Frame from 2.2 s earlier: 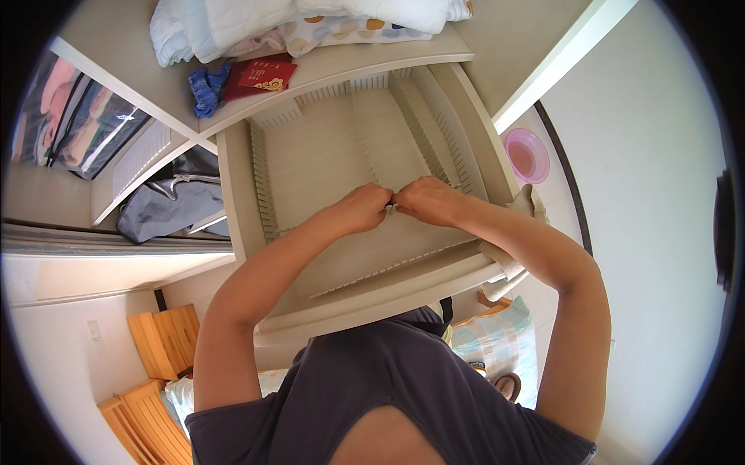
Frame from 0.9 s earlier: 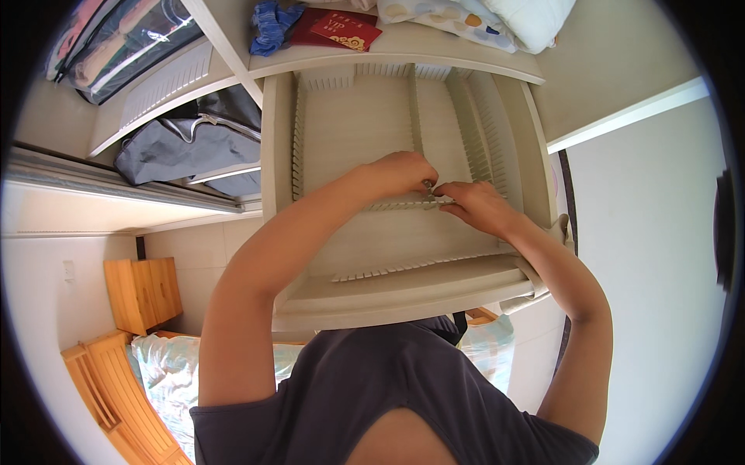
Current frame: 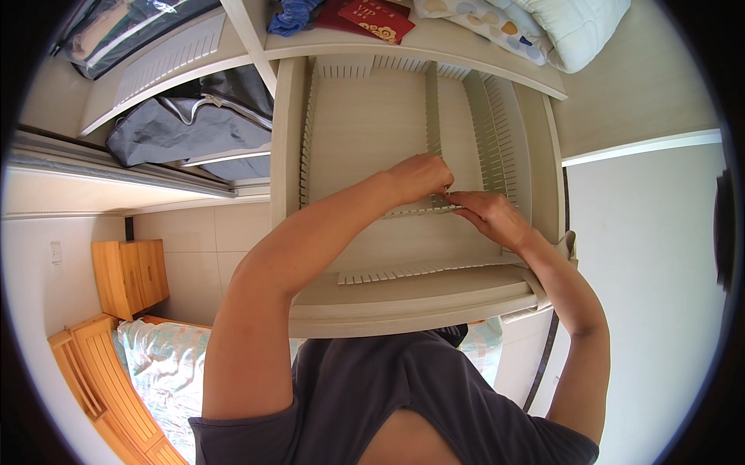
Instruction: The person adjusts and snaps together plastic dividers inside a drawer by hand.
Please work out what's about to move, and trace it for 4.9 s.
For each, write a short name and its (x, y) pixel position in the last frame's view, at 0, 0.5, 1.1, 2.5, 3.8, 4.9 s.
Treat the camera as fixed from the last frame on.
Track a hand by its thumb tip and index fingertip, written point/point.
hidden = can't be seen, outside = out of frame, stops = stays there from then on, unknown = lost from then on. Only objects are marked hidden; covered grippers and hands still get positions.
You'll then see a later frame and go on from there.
green slotted divider strip: (426, 210) (425, 209) (431, 228) (429, 228) (428, 226) (430, 248)
left hand: (440, 195)/(436, 190) (437, 193)/(433, 190) (443, 210)/(438, 209) (444, 212)/(439, 212) stops
right hand: (460, 213)/(451, 197) (459, 214)/(459, 205) (467, 222)/(462, 214) (469, 221)/(459, 214) (469, 222)/(466, 216) (463, 230)/(460, 228)

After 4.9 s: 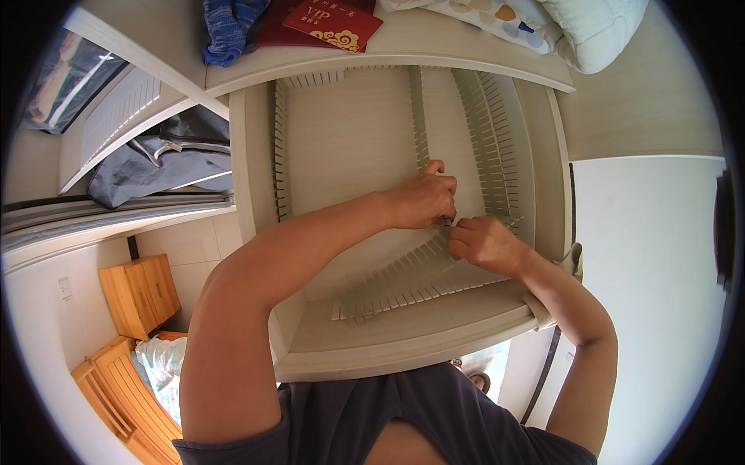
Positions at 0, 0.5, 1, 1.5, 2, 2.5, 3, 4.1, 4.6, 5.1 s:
green slotted divider strip: (428, 260) (422, 245) (424, 239) (427, 233) (425, 228) (422, 227) (422, 231) (412, 226) (410, 219) (409, 220)
green slotted divider strip: (420, 137) (421, 136) (422, 135) (423, 134) (422, 133) (421, 132) (426, 137) (442, 147) stops
left hand: (441, 222)/(441, 225) (440, 225)/(439, 226) (438, 221)/(438, 224) (437, 222)/(434, 222) (435, 211)/(430, 216) (436, 209)/(432, 212) (440, 216)/(437, 218) (434, 185)/(446, 178) (460, 191)/(482, 186) (462, 202)/(494, 188)
right hand: (461, 245)/(458, 243) (473, 240)/(460, 233) (473, 238)/(460, 228) (473, 236)/(461, 226) (467, 230)/(456, 223) (463, 231)/(449, 221) (488, 218)/(480, 210) (523, 199)/(517, 195) (508, 211)/(505, 212) (495, 219)/(493, 218)

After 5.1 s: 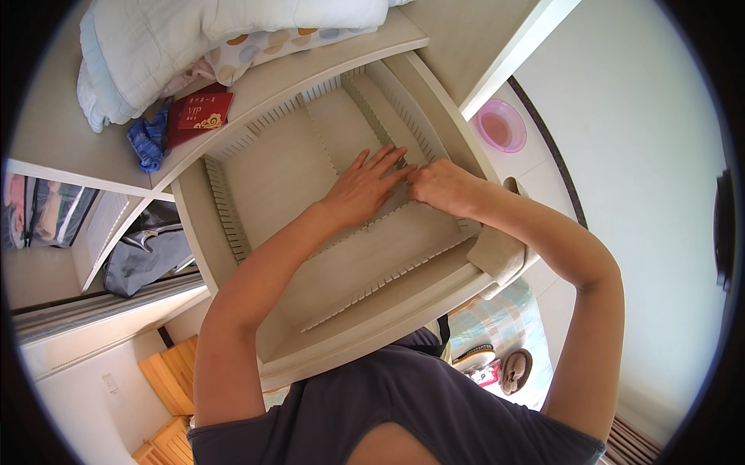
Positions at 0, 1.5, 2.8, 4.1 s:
green slotted divider strip: (359, 229) (357, 231) (369, 217) (371, 221)
green slotted divider strip: (376, 126) (376, 142) stops
right hand: (430, 195)/(427, 195) (413, 209)/(411, 209) (445, 182)/(423, 183) (456, 182)/(430, 184)

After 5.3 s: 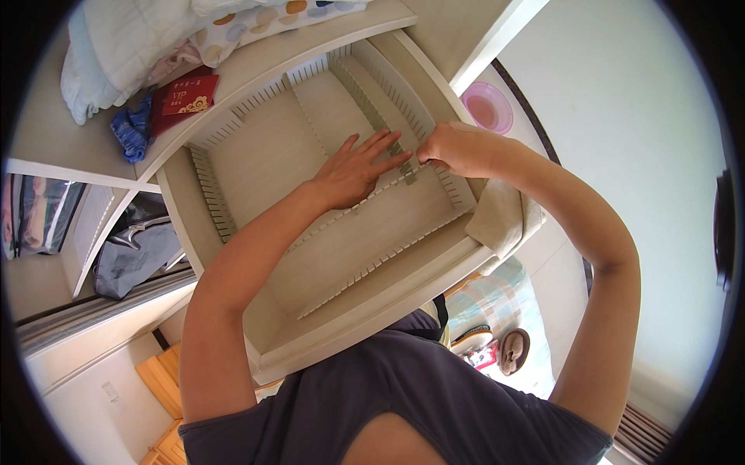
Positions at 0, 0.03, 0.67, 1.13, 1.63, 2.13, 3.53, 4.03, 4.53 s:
left hand: (372, 178)/(407, 154) (372, 178)/(407, 154) (401, 168)/(408, 161) (403, 171)/(408, 165) (404, 169)/(409, 163) (392, 165)/(405, 150) (345, 203)/(349, 194) (348, 204)/(354, 200) (351, 204)/(354, 203)
right hand: (436, 163)/(428, 163) (435, 163)/(427, 163) (441, 165)/(428, 165) (442, 167)/(427, 167) (446, 167)/(433, 168) (434, 173)/(428, 165) (371, 200)/(368, 201) (411, 174)/(397, 166) (440, 166)/(436, 168)

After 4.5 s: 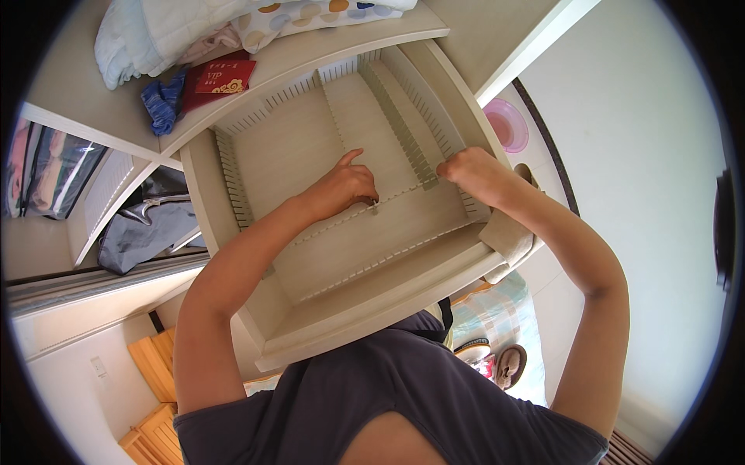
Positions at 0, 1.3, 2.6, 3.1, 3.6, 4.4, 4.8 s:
green slotted divider strip: (380, 202) (388, 208) (377, 212) (376, 207) (371, 201) (366, 193) (365, 193)
small plastic divider fragment: hidden hidden hidden hidden hidden (491, 253) (460, 337)
left hand: (369, 203)/(372, 202) (375, 205)/(374, 207) (363, 224)/(355, 222) (363, 217)/(364, 213) (351, 214)/(348, 210) (315, 212)/(312, 212) (326, 212)/(319, 208)
right hand: (458, 175)/(455, 176) (406, 208)/(402, 207) (466, 167)/(462, 168) (455, 159)/(444, 156) (490, 121)/(477, 113) (496, 275)/(495, 261) (460, 340)/(462, 331)

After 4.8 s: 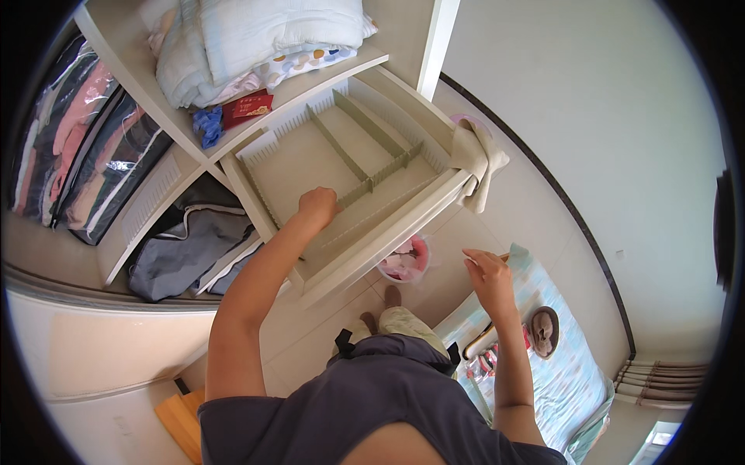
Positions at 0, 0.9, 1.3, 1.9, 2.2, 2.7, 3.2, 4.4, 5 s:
green slotted divider strip: (339, 149) (339, 149) (339, 149) (339, 149) (339, 149) (335, 144) (320, 125) (333, 156) (333, 156)
white slotted divider strip: (375, 214) (384, 225) (395, 233) (397, 249) (390, 239) stops
left hand: (335, 208)/(328, 207) (360, 244)/(361, 240) (364, 255)/(376, 241) (355, 266)/(371, 254) (352, 259)/(357, 251) (311, 201)/(314, 191) (284, 131)/(278, 117) (267, 123)/(265, 115) (298, 124)/(303, 112)
right hand: (470, 261)/(469, 253) (493, 216)/(494, 218) (500, 137)/(497, 135) (435, 195)/(442, 196) (416, 183)/(422, 187) (358, 171)/(351, 160) (315, 135)/(321, 134) (375, 127)/(368, 129) (394, 112)/(379, 112)

